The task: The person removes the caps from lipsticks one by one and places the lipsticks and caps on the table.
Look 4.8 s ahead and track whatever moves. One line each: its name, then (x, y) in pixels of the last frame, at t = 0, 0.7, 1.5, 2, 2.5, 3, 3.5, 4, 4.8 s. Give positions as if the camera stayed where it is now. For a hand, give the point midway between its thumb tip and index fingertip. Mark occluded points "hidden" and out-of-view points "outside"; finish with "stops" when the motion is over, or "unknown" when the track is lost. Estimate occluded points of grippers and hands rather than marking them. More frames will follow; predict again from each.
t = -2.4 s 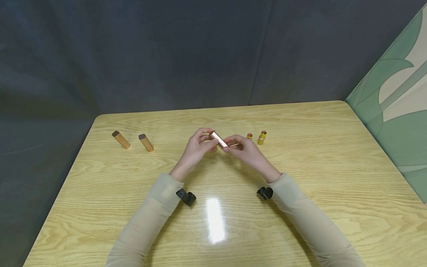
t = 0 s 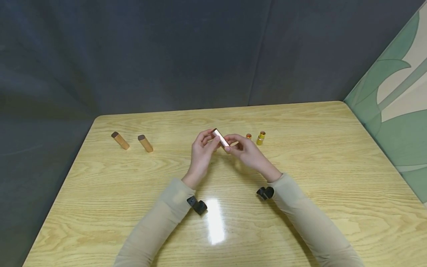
rose-gold square lipstick cap: (217, 133) (216, 134) (213, 131) (216, 133) (216, 135) (211, 134) (209, 134) (207, 133) (190, 131)
rose-gold square lipstick body: (225, 145) (225, 145) (223, 145) (226, 149) (226, 151) (227, 150) (227, 146) (229, 145) (239, 137)
left hand: (222, 134) (221, 134) (218, 131) (221, 133) (220, 134) (215, 133) (212, 132) (211, 130) (194, 127)
right hand: (229, 144) (229, 144) (227, 145) (227, 145) (227, 147) (228, 148) (231, 147) (233, 144) (242, 134)

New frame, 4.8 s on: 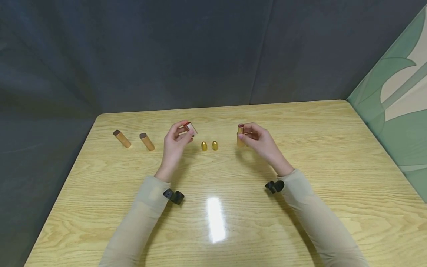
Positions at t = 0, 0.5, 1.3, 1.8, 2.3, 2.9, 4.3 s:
rose-gold square lipstick cap: (191, 129) (188, 133) (190, 137) (191, 139) (192, 141) (191, 142) (192, 147)
rose-gold square lipstick body: (240, 136) (247, 134) (257, 127) (265, 124) (274, 123) (275, 127) (275, 135)
left hand: (195, 126) (192, 130) (195, 135) (196, 138) (196, 139) (195, 140) (198, 144)
right hand: (244, 133) (251, 130) (261, 122) (270, 117) (281, 116) (282, 119) (281, 128)

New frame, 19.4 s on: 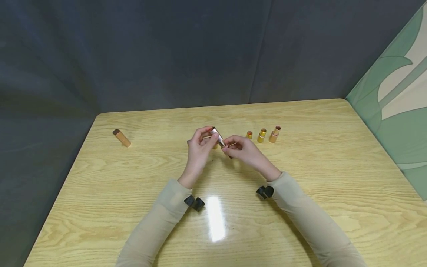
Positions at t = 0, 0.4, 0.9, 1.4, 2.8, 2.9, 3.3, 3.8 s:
rose-gold square lipstick cap: (215, 133) (215, 133) (213, 134) (210, 134) (192, 132) (190, 132) (186, 133) (181, 135)
rose-gold square lipstick body: (226, 149) (227, 150) (227, 150) (227, 148) (233, 143) stops
left hand: (220, 131) (220, 132) (218, 132) (214, 131) (196, 129) (194, 130) (189, 130) (185, 132)
right hand: (227, 147) (229, 148) (229, 149) (230, 148) (237, 139) (238, 138) (240, 136) (238, 134)

